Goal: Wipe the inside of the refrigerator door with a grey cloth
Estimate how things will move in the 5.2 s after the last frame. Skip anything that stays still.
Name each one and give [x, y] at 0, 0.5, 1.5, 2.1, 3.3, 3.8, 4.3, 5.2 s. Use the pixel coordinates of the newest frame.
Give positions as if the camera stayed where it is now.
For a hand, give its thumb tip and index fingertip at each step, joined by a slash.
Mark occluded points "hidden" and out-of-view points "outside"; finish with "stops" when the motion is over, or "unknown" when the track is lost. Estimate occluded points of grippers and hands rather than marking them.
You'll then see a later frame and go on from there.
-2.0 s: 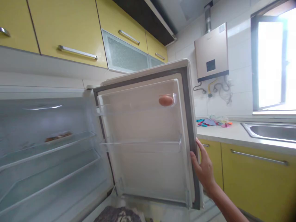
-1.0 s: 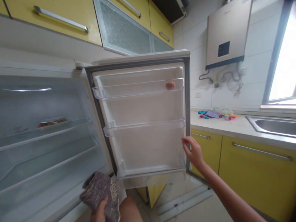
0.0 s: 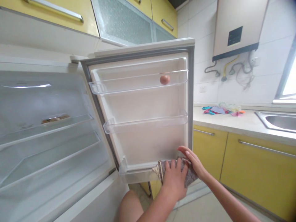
grey patterned cloth: [177, 172] [155, 174] [181, 173] [154, 173] [117, 190] [129, 183] [166, 181] [148, 187]
left hand: [189, 187]/[187, 162] [161, 192]/[162, 163] [187, 181]/[182, 168] [152, 175]/[157, 168] [112, 187]/[115, 184] [125, 179]/[126, 178] [164, 180]/[168, 181] [145, 184]/[145, 181]
right hand: [186, 151]/[180, 148] [185, 151]/[178, 148] [182, 154]/[176, 150] [178, 159]/[175, 154] [176, 160]/[173, 155] [176, 161]/[172, 158] [177, 161]/[172, 154] [178, 163]/[172, 161]

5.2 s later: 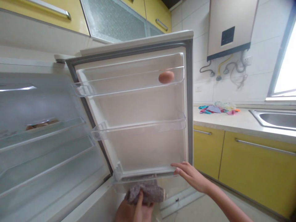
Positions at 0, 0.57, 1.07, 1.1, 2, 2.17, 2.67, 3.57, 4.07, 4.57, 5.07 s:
grey patterned cloth: [146, 194] [125, 175] [159, 177] [161, 177] [164, 183] [150, 186] [131, 181] [136, 180] [139, 180] [133, 159] [164, 139]
white refrigerator door: [138, 116] [138, 116] [138, 116] [138, 116] [138, 116] [139, 118] [141, 119] [142, 121] stops
left hand: [142, 192]/[142, 189] [123, 189]/[123, 174] unknown
right hand: [176, 169]/[170, 166] [175, 168]/[170, 166] [178, 162]/[171, 157] [179, 161]/[172, 156] [165, 188]/[164, 176] [150, 189]/[149, 178] [131, 177]/[125, 174] unknown

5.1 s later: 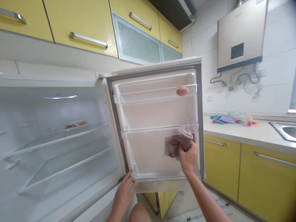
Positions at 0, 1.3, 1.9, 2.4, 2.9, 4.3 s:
grey patterned cloth: [178, 144] [179, 138] [149, 142] [151, 159] hidden [168, 169]
right hand: [181, 145]/[186, 142] [182, 143]/[180, 132] [147, 147]/[146, 136] [145, 168]/[144, 168] unknown

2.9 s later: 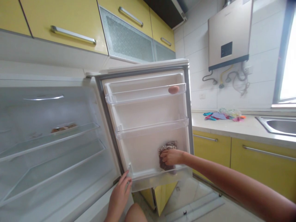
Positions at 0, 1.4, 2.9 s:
grey patterned cloth: hidden [163, 168] [174, 141]

